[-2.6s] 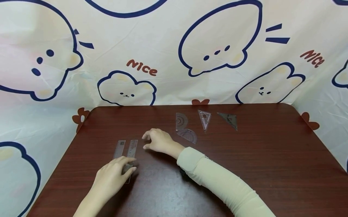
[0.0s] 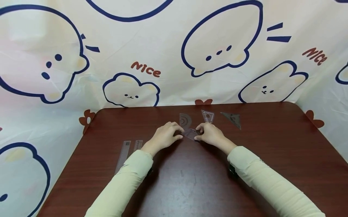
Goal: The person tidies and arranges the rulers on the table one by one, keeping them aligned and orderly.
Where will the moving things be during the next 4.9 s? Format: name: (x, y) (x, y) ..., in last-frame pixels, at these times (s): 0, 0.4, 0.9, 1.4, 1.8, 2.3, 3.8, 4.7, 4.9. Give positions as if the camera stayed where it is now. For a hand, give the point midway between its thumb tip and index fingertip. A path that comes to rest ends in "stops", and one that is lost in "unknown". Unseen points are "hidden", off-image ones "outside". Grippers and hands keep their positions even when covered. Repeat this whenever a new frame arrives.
clear purple-tinted protractor: (191, 134) (192, 134) (192, 135) (193, 136) (193, 137) (193, 138) (193, 137) (186, 144) (183, 147)
left hand: (180, 135) (184, 133) (186, 134) (186, 136) (187, 137) (188, 137) (185, 138) (178, 145) (176, 147)
right hand: (191, 134) (191, 135) (192, 135) (191, 136) (192, 137) (192, 138) (192, 138) (185, 146) (183, 148)

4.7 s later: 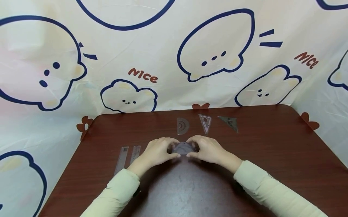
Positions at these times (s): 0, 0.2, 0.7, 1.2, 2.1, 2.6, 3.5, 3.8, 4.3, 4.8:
clear purple-tinted protractor: (184, 148) (181, 151) (174, 155) (166, 159) (156, 173) (154, 179) stops
left hand: (176, 150) (174, 152) (167, 155) (158, 159) (149, 171) (147, 176) stops
right hand: (183, 150) (181, 152) (174, 156) (166, 160) (156, 170) (154, 175) stops

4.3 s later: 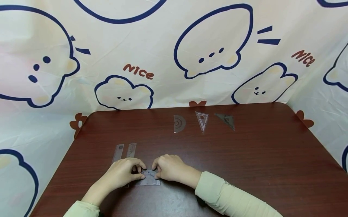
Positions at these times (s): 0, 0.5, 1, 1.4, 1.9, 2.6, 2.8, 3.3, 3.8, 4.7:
left hand: (142, 173) (142, 173) (142, 171) (146, 167) (148, 162) (152, 154) (154, 152) (161, 147) (165, 140) (167, 128)
right hand: (150, 175) (150, 174) (152, 172) (156, 167) (163, 159) (172, 146) (174, 143) (177, 136) (178, 130) (180, 125)

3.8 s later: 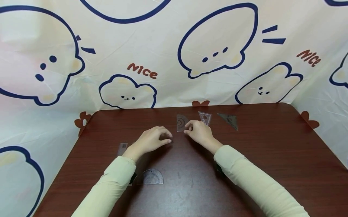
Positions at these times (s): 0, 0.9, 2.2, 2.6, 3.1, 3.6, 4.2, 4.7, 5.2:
left hand: (168, 139) (170, 128) (170, 123) (172, 124) (173, 126) (172, 128) stops

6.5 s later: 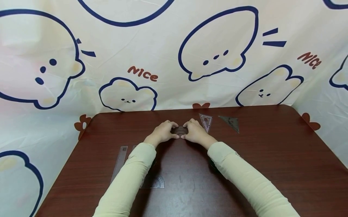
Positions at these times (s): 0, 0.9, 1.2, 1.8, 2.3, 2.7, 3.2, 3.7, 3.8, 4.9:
smoky gray protractor with arc cutouts: (180, 131) (179, 132) (179, 132) (180, 132) (181, 131) (182, 133) (185, 136) (187, 142) (187, 144) (185, 156)
left hand: (175, 132) (175, 133) (175, 133) (175, 132) (175, 131) (176, 133) (179, 136) (180, 143) (180, 144) (177, 157)
right hand: (178, 132) (179, 133) (179, 132) (179, 132) (180, 131) (181, 132) (184, 136) (185, 143) (185, 144) (184, 157)

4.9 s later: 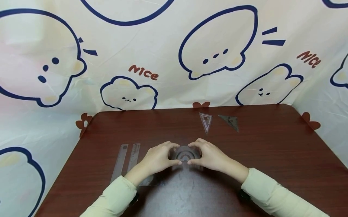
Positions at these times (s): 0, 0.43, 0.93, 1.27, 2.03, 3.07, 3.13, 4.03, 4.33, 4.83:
smoky gray protractor with arc cutouts: (185, 154) (183, 160) (183, 167) (183, 170) (181, 173) (181, 175) stops
left hand: (177, 155) (176, 161) (175, 167) (175, 170) (172, 173) (172, 175) (172, 175) (173, 175) (173, 173) (176, 164)
right hand: (184, 155) (183, 160) (183, 167) (183, 170) (181, 174) (181, 174) (182, 174) (182, 174) (183, 172) (186, 167)

